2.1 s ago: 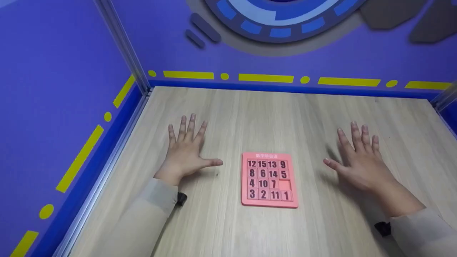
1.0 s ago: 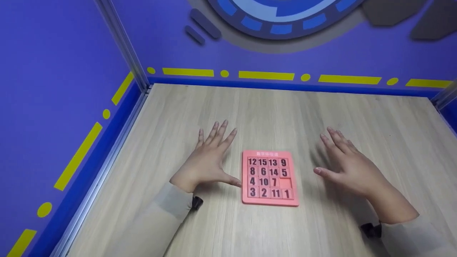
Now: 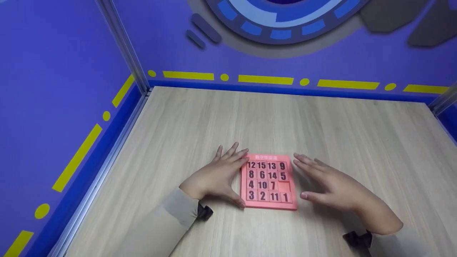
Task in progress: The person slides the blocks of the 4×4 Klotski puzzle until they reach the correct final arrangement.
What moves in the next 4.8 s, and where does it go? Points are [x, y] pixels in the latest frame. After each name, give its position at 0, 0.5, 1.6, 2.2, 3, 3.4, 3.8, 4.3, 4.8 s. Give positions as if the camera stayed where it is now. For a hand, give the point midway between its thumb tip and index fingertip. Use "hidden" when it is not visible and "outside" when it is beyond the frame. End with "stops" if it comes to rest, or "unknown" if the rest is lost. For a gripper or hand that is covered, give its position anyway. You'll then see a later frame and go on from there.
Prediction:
number 9 tile: [282, 166] [282, 166] [282, 166] [282, 166] [283, 168] [283, 173] stops
right hand: [299, 179] [292, 182] [290, 199] [290, 192] [290, 185] [290, 191] [291, 192] [285, 180] [277, 181]

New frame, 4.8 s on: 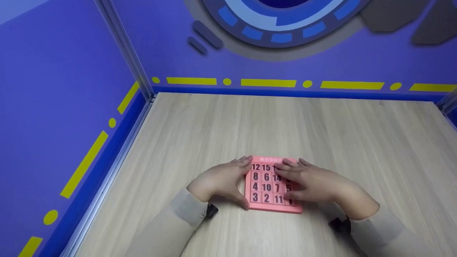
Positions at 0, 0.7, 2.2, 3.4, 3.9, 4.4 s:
number 13 tile: [276, 168] [287, 169] hidden [282, 165] stops
number 14 tile: [277, 178] [277, 178] [278, 170] [272, 165] stops
number 7 tile: [278, 188] [278, 188] [278, 188] [278, 187] [277, 184] [276, 178]
right hand: [281, 184] [291, 185] [282, 185] [285, 200] [285, 199] [286, 194]

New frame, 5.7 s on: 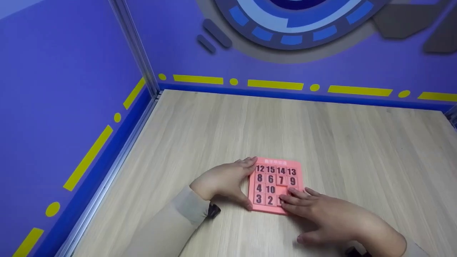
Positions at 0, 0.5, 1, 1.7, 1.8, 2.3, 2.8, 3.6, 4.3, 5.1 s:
pink puzzle tray: [276, 186] [276, 186] [277, 179] [276, 175] [276, 175] [276, 175] [274, 173] stops
number 9 tile: [293, 181] [293, 181] [293, 181] [293, 181] [293, 181] [293, 181] [293, 181] [293, 181] [293, 181] [291, 169]
number 11 tile: [282, 201] [282, 192] [283, 185] [281, 178] stops
number 1 tile: hidden hidden hidden [292, 191] [292, 191] [284, 190] [279, 187] stops
left hand: [257, 187] [258, 188] [257, 184] [256, 181] [256, 181] stops
right hand: [289, 223] [288, 214] [289, 206] [301, 205] [301, 206] [294, 208] [291, 205] [297, 197] [300, 205] [296, 187]

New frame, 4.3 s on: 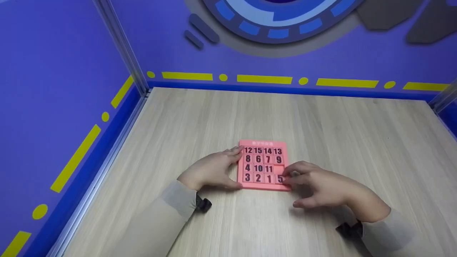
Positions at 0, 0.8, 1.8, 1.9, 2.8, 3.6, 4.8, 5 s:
number 9 tile: [278, 160] [278, 159] [280, 170] stops
number 13 tile: [278, 151] [278, 151] [278, 151] [278, 151] [279, 152] [279, 160] stops
right hand: [290, 197] [286, 179] [287, 185] [287, 184] [285, 166] [284, 170] [273, 163] [276, 163]

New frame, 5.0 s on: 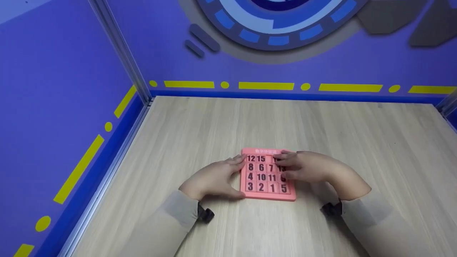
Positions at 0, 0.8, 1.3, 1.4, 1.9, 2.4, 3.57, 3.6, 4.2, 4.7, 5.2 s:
number 15 tile: [261, 158] [261, 158] [262, 161] [262, 161] [264, 161] [270, 162] hidden hidden hidden hidden hidden
number 12 tile: [251, 158] [251, 158] [251, 158] [251, 158] [251, 158] [251, 158] [256, 162] [257, 162] [263, 162] hidden hidden
right hand: [280, 171] [282, 168] [270, 175] [270, 175] [273, 173] [278, 173] [262, 175] [262, 175] [268, 175] [262, 182] [260, 182]

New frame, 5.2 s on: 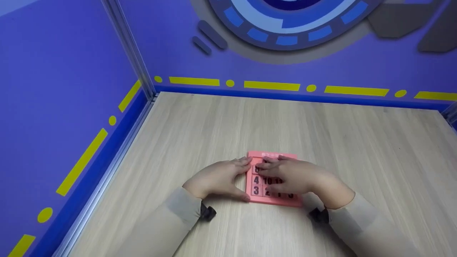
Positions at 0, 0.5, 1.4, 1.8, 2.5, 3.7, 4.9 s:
number 4 tile: [256, 181] [256, 181] [256, 180] [256, 180] [257, 173] stops
number 3 tile: [256, 191] [256, 191] [256, 191] [256, 191] [256, 191] [256, 189] [256, 180]
right hand: [264, 182] [264, 177] [266, 192] [265, 198] [266, 189] [266, 206] [274, 198]

